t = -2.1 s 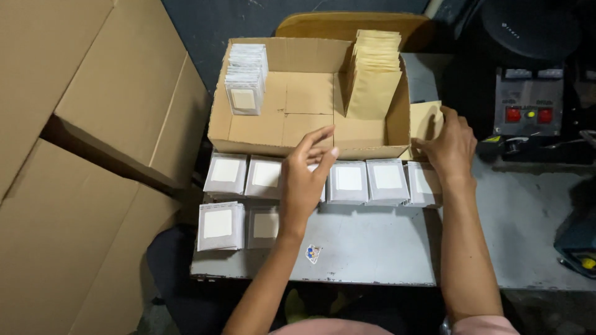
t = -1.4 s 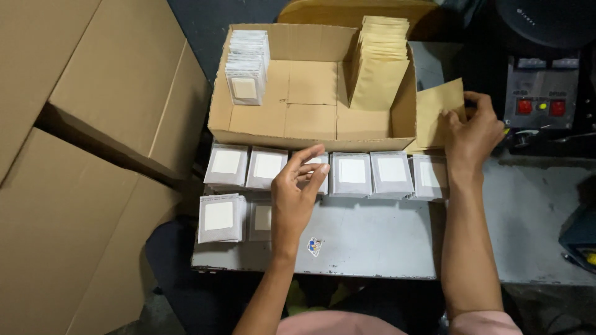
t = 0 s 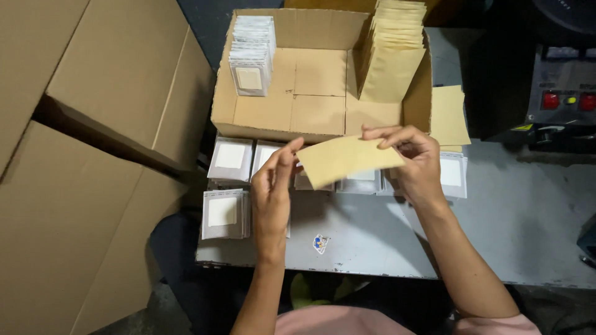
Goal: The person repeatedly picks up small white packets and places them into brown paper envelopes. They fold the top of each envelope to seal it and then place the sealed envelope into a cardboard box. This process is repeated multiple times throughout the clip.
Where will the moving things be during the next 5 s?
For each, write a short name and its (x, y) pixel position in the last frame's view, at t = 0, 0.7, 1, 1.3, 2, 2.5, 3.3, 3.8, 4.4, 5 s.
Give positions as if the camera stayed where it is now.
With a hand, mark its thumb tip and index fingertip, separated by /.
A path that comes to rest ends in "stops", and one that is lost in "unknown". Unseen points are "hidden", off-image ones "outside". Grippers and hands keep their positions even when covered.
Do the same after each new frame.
brown paper envelope: (349, 159) (334, 158) (340, 168) (351, 185) (339, 179) (324, 153) (329, 154) (331, 157) (345, 159) (345, 165)
left hand: (287, 152)/(300, 139) (310, 168)/(305, 151) (284, 167)/(302, 143) (323, 182)/(324, 173) (338, 183)/(348, 171) (296, 166)/(281, 155) (299, 163)/(297, 163) (294, 163)/(298, 166) (314, 173)/(313, 179) (303, 172)/(305, 171)
right hand: (376, 150)/(381, 147) (362, 151)/(369, 141) (366, 157)/(367, 145) (371, 153)/(353, 156) (353, 178)/(361, 179) (386, 149)/(369, 143) (363, 154)/(373, 132) (363, 156)/(377, 143) (364, 149)/(382, 148) (381, 164)/(371, 163)

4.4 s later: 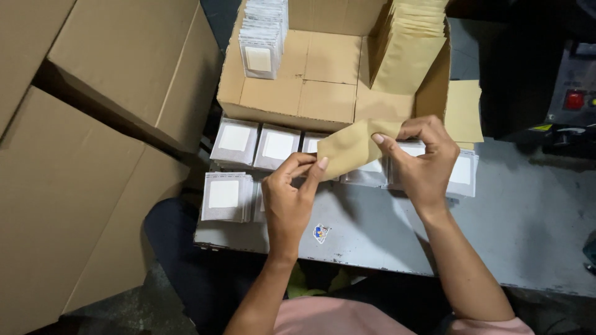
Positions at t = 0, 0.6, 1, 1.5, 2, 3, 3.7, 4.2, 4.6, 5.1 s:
brown paper envelope: (356, 147) (355, 153) (360, 150) (344, 158) (293, 164) (218, 157) (222, 156) (228, 152) (233, 151) (242, 142)
small white packet: (273, 202) (273, 202) (273, 202) (273, 202) (273, 202) (273, 202) (283, 214) (284, 215) (287, 215) (321, 204)
left hand: (324, 158)/(322, 166) (312, 156)/(314, 157) (316, 164)/(317, 162) (289, 159)/(296, 158) (287, 187)/(242, 130) (222, 167)/(185, 127) (222, 165)/(190, 128) (232, 156)/(189, 124) (234, 159)/(201, 125) (244, 147)/(213, 114)
right hand: (377, 138)/(396, 138) (392, 156)/(382, 154) (403, 152)/(386, 146) (397, 152)/(380, 149) (308, 223)/(307, 174) (273, 220)/(270, 204) (311, 227)/(261, 210) (277, 242)/(285, 195) (279, 241)/(282, 196) (314, 218)/(320, 197)

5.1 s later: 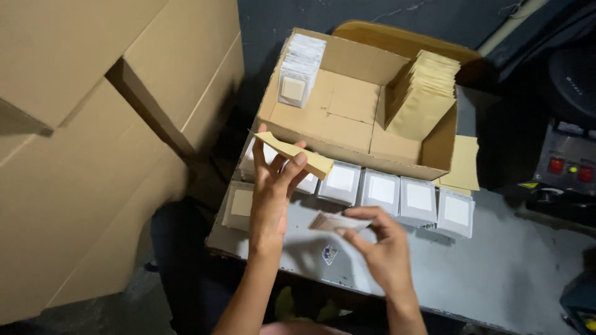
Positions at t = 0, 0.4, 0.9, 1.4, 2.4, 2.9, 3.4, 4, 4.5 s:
brown paper envelope: (293, 154) (326, 136) (361, 133) (379, 143) (401, 154) (426, 180) (385, 160) (431, 165) (453, 118)
small white packet: (339, 223) (415, 170) (431, 164) (427, 169) (436, 169) hidden hidden hidden hidden
left hand: (302, 158)/(268, 128) (343, 131)/(289, 115) (383, 124)/(323, 118) (398, 145)/(338, 129) (408, 145)/(363, 134) (427, 172)/(409, 146) (372, 142)/(370, 143) (412, 150)/(408, 152) (437, 104)/(439, 98)
right hand: (339, 233)/(347, 214) (415, 174)/(436, 174) (426, 167)/(448, 169) (418, 171)/(432, 170) (419, 180)/(469, 161) (446, 178)/(448, 172) (392, 195)/(391, 186) (445, 167)/(449, 161) (471, 121)/(478, 119)

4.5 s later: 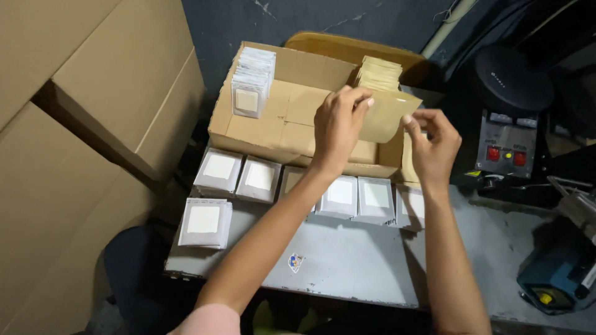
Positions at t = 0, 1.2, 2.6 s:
brown paper envelope: (386, 114) (372, 116) (372, 116)
brown paper envelope: (409, 160) (409, 160) (442, 128)
left hand: (370, 103)/(372, 97) (353, 109)/(358, 100) (319, 174)/(323, 163)
right hand: (407, 116)/(412, 114) (410, 116)/(416, 113) (455, 142)/(474, 137)

